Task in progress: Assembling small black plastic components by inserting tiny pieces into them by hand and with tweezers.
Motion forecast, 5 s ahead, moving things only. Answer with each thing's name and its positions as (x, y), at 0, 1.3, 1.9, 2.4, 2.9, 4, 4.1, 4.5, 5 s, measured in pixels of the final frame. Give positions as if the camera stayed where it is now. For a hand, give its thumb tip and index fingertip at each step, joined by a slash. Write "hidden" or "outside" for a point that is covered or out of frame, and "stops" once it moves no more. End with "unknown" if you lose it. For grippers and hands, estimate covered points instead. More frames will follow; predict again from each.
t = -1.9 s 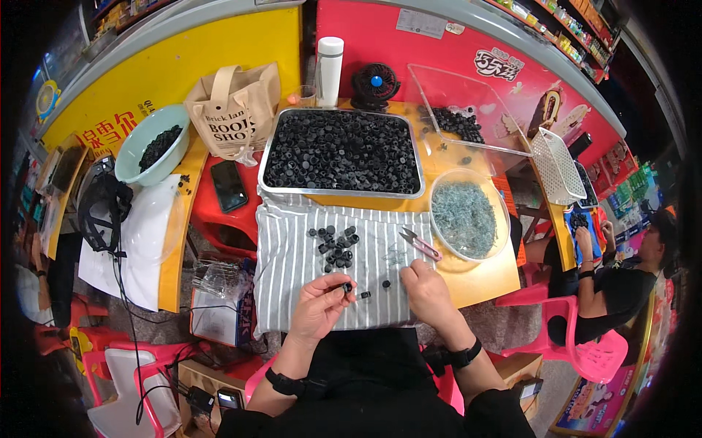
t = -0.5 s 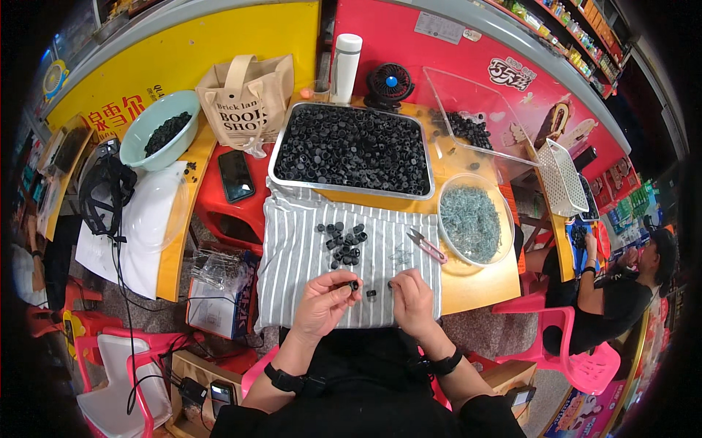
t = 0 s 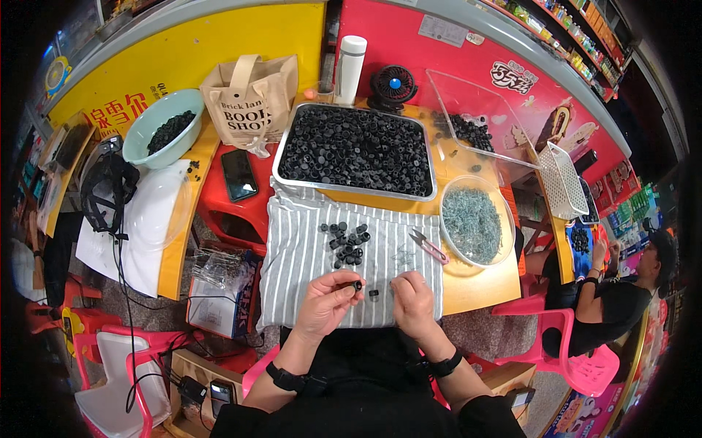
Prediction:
right hand: (398, 290)/(394, 282) (378, 299)/(381, 289) (368, 297)/(372, 290) (365, 298)/(374, 293) (366, 297)/(375, 294) (362, 300)/(370, 298) (363, 300)/(371, 297) (371, 299)/(374, 296) (372, 295)/(377, 290)

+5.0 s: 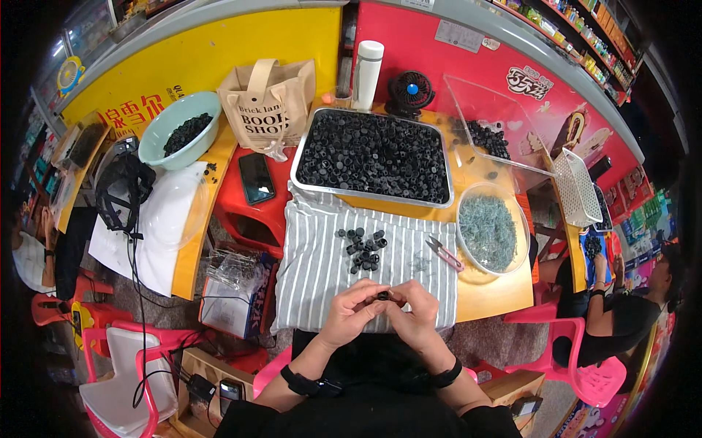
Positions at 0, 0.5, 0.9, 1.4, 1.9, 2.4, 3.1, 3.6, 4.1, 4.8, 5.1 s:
black plastic cap: (383, 296) (381, 297) (397, 293) hidden hidden hidden hidden hidden hidden hidden hidden
black plastic cap: hidden hidden hidden hidden (389, 263) (363, 285) stops
left hand: (383, 306)/(389, 290) (382, 306)/(385, 279) (380, 304)/(381, 274) (381, 303)/(386, 307) (376, 293)/(382, 293) (356, 286)/(363, 276) stops
right hand: (387, 301)/(391, 295) (388, 302)/(386, 294) (397, 295)/(405, 287) (426, 238)/(423, 232) (388, 272)/(390, 261) (386, 279)/(385, 272) (415, 297)/(414, 296) (438, 283)/(436, 279) (436, 281)/(438, 278) (424, 286)/(419, 284) (423, 289)/(420, 286)

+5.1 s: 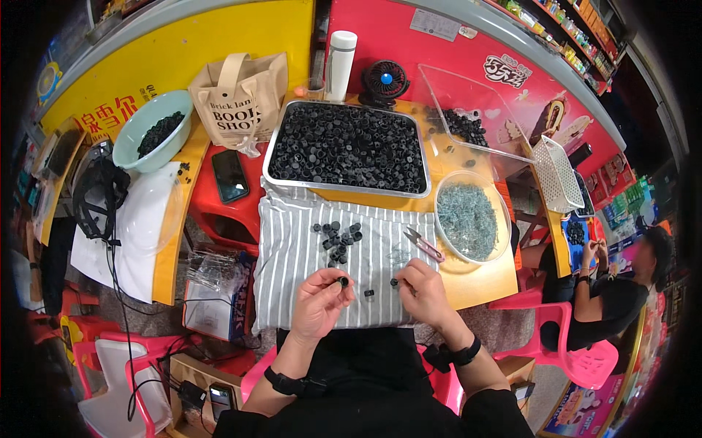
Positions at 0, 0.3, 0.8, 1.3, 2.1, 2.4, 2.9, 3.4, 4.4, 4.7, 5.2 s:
small black plastic insert: (394, 283) (394, 283) (400, 284) (407, 286) (398, 285) (385, 287) (355, 290) (353, 289) hidden hidden hidden
right hand: (404, 282)/(401, 279) (402, 289)/(402, 283) (397, 289)/(398, 286) (401, 291)/(405, 280) (401, 289)/(402, 283) (385, 294)/(386, 285) (358, 294)/(362, 288) (356, 294)/(360, 286) (356, 297)/(356, 291) stops

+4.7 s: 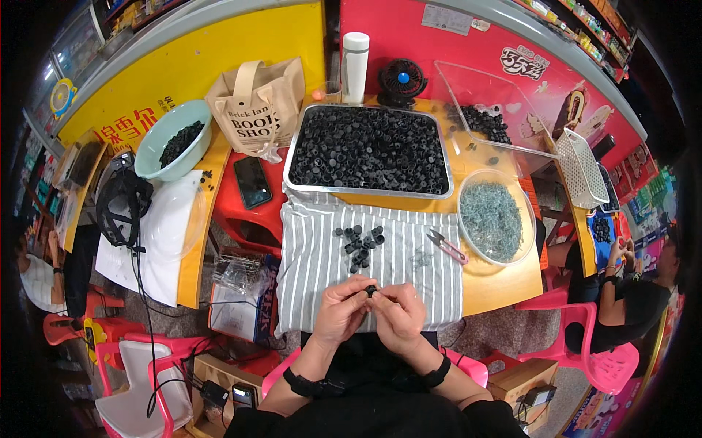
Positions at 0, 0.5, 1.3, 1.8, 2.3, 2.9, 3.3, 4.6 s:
right hand: (373, 300)/(377, 296) (373, 298)/(375, 296) (367, 298)/(381, 293) (374, 294)/(383, 290) (381, 291)/(383, 283) (490, 162)/(494, 151) (397, 244)/(391, 233) (398, 253)/(397, 250)

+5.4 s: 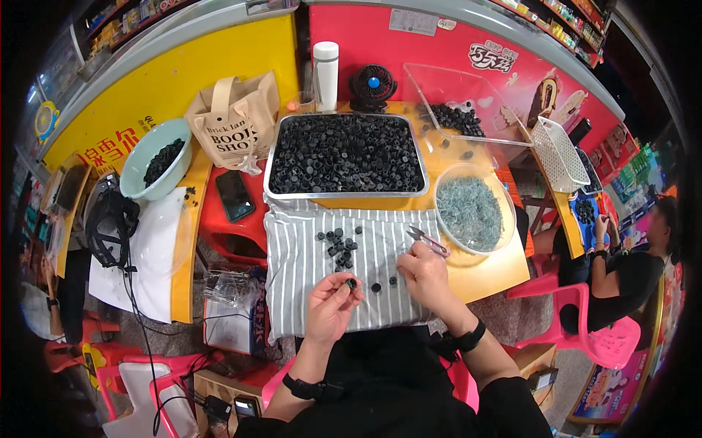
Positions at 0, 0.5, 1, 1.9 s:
right hand: (404, 269)/(402, 265) (408, 265)/(408, 264) (405, 264)/(401, 261) (412, 280)/(413, 277)

